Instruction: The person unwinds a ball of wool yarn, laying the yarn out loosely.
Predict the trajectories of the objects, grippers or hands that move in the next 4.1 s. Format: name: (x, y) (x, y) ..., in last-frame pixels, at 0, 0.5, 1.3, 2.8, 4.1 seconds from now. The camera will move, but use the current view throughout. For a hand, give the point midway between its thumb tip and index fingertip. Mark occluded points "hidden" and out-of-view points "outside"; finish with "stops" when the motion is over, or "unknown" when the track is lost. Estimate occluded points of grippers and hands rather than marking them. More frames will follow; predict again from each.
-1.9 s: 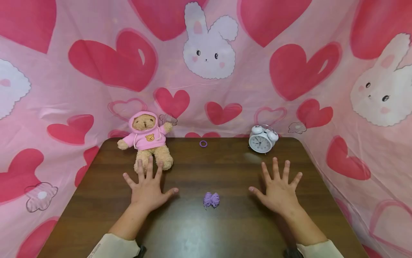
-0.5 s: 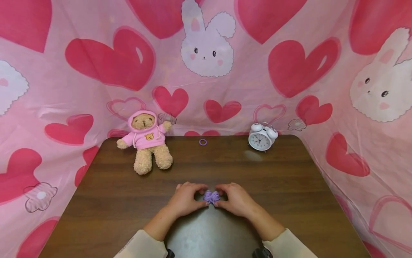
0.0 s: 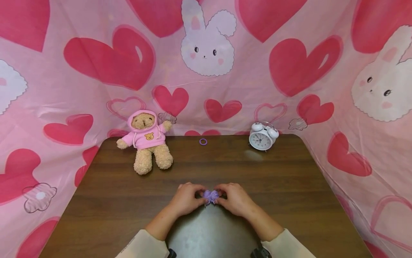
purple yarn ball: (211, 196) (211, 190) (210, 187) (209, 181) (203, 179)
left hand: (207, 199) (207, 193) (208, 189) (203, 182) (198, 181)
right hand: (214, 198) (214, 191) (211, 191) (215, 190) (223, 191)

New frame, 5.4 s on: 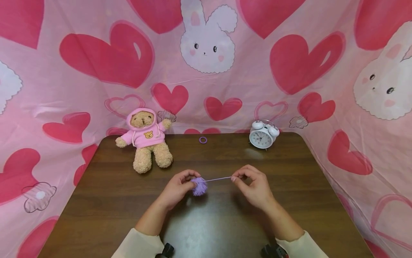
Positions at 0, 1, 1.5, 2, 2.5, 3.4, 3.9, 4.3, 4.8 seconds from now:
purple yarn ball: (199, 186) (195, 181) (190, 178) (188, 182) (185, 182) (178, 176) (175, 179) (172, 181) (163, 180)
left hand: (198, 183) (193, 178) (188, 175) (187, 178) (183, 178) (174, 172) (172, 175) (169, 177) (160, 176)
right hand: (234, 179) (246, 175) (254, 175) (265, 171) (272, 169) (284, 171) (292, 169) (298, 167) (301, 167)

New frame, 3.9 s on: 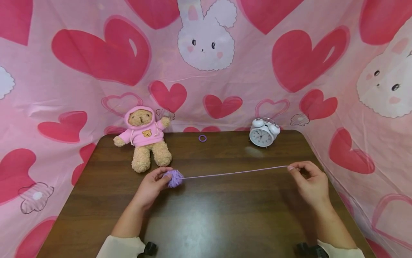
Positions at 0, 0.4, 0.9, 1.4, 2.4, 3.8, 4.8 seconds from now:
purple yarn ball: (174, 178) (171, 181) (161, 180) (156, 179) (146, 185) (128, 182) (120, 184)
left hand: (171, 175) (167, 177) (159, 176) (152, 175) (147, 179) (128, 181) (120, 180)
right hand: (293, 168) (299, 166) (302, 166) (309, 166) (315, 164) (320, 171) (311, 182)

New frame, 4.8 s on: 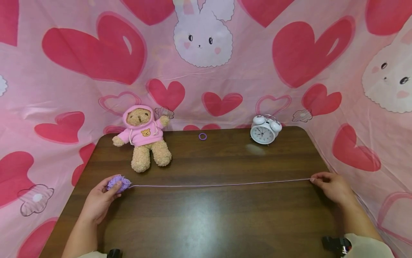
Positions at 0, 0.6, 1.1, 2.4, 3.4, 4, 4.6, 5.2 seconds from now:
purple yarn ball: (119, 184) (123, 184) (125, 183) (125, 183) (124, 182) (127, 181) (140, 178) (155, 175)
left hand: (119, 180) (122, 179) (125, 178) (124, 178) (123, 177) (127, 177) (138, 174) (154, 172)
right hand: (315, 180) (312, 182) (316, 183) (320, 183) (313, 189) (303, 179) (273, 170) (247, 171)

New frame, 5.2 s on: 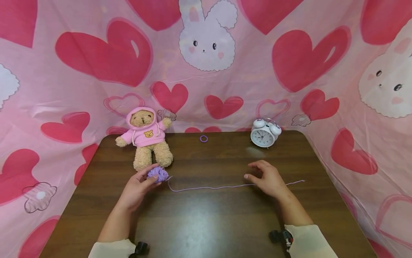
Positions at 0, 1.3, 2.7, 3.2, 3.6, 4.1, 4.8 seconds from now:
purple yarn ball: (158, 175) (190, 176) (186, 175) (180, 176) (176, 176) (172, 177) (166, 177)
left hand: (156, 172) (191, 173) (187, 173) (181, 174) (177, 174) (173, 175) (166, 175)
right hand: (248, 172) (208, 182) (215, 180) (223, 179) (231, 178) (241, 176) (254, 176)

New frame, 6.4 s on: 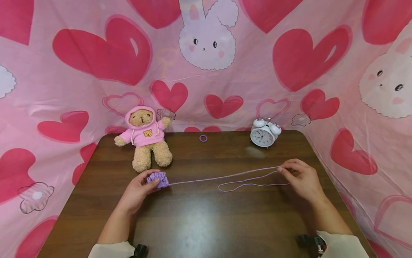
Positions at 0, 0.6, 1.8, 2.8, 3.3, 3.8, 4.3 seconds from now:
purple yarn ball: (158, 180) (150, 179) (139, 182) (125, 182) (118, 183) stops
left hand: (158, 178) (150, 176) (138, 177) (121, 178) (114, 179) stops
right hand: (282, 171) (292, 172) (308, 170) (317, 173) (320, 175) (319, 181) (315, 183)

